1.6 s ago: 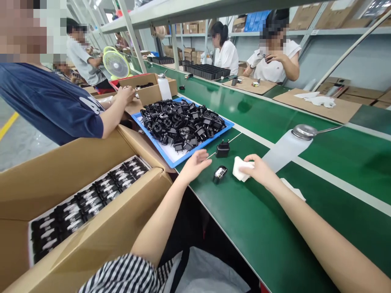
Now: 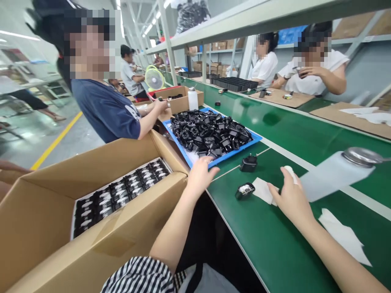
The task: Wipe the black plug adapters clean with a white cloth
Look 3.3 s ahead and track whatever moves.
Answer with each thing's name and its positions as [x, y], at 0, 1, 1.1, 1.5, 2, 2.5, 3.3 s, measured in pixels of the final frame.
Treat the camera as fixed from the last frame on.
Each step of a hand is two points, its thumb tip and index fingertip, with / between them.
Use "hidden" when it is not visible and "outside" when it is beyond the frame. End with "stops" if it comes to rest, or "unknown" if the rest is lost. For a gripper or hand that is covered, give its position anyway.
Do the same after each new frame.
black pronged adapter cap: hidden [240, 174] [248, 184] [258, 188] [253, 187] [248, 187] [246, 187]
left hand: [219, 169]/[214, 158] [238, 171]/[234, 173] [245, 175]/[239, 178] [261, 196]/[255, 173] [246, 191]/[245, 171] [247, 195]/[246, 181] [245, 192]/[242, 185]
right hand: [270, 180]/[278, 166] [253, 184]/[244, 172] [252, 185]/[243, 175] [248, 185]/[252, 175] unknown

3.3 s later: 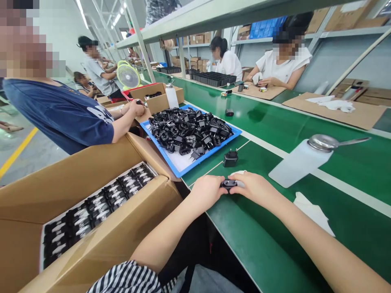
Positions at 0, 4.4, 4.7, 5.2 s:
white wiping cloth: [245, 187] [245, 187] [245, 187] [256, 198]
black plug adapter: [229, 185] [231, 165] stops
left hand: [227, 189]/[225, 181] [210, 195]/[216, 198] [213, 193]/[213, 185] [228, 188]/[225, 180]
right hand: [232, 188]/[228, 180] [222, 188]/[224, 174] [237, 180]/[241, 170] [255, 193]/[260, 195]

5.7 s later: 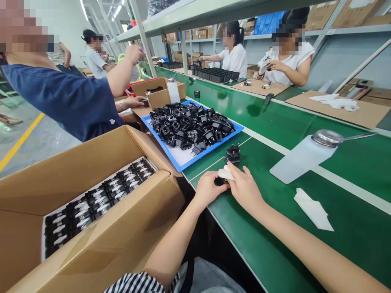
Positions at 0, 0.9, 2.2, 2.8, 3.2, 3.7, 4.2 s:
white wiping cloth: [225, 173] [228, 190] [256, 197] stops
black plug adapter: [221, 181] [227, 178] [229, 180] [229, 180] [230, 178] stops
black pronged adapter cap: hidden hidden [227, 158] [233, 173] [231, 175] [231, 175] hidden
left hand: [226, 184]/[224, 180] [225, 183]/[228, 176] [225, 158]/[217, 152] [220, 179]/[219, 168] [228, 182]/[226, 171] [230, 183]/[228, 174] [230, 189]/[225, 182]
right hand: [229, 176]/[224, 163] [235, 188]/[224, 177] [246, 171]/[242, 154] [232, 175]/[226, 168] [233, 179]/[229, 167] [236, 179]/[227, 173] [239, 182]/[232, 184]

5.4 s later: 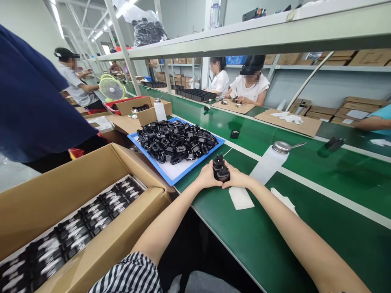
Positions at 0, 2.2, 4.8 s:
left hand: [224, 185]/[219, 161] [282, 265]/[273, 246] unknown

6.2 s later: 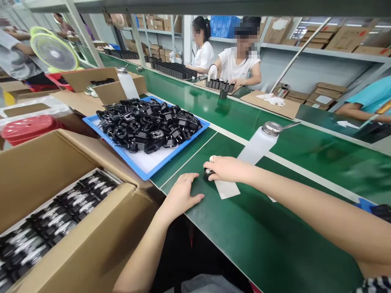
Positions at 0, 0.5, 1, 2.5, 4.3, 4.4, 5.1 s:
white wiping cloth: [227, 189] [226, 187] [214, 163] [230, 182] stops
left hand: [202, 192]/[200, 174] [211, 178]/[209, 168] [209, 178]/[207, 171] [150, 152]/[149, 142] [215, 179]/[209, 170] [216, 180]/[208, 174] [212, 175]/[209, 164]
right hand: [210, 178]/[208, 169] [231, 182]/[237, 183] [219, 164]/[220, 151] [241, 165]/[239, 157] [213, 175]/[208, 173] [214, 173]/[208, 172] [214, 176]/[213, 173]

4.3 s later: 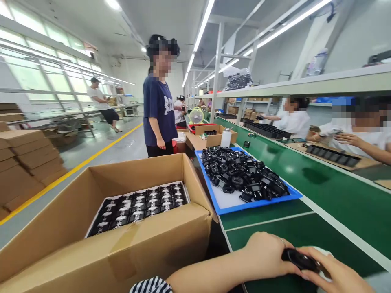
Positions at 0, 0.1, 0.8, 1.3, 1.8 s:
black pronged adapter cap: [304, 259] [302, 259] [298, 254] [304, 257] [313, 263]
left hand: [307, 275]/[296, 255] [308, 278]/[291, 259] [301, 265]/[296, 247] [290, 260]/[287, 248] [309, 275]/[306, 257]
right hand: [301, 266]/[292, 258] [305, 265]/[293, 256] [303, 269]/[302, 264] [305, 269]/[303, 261] [318, 264]/[308, 258]

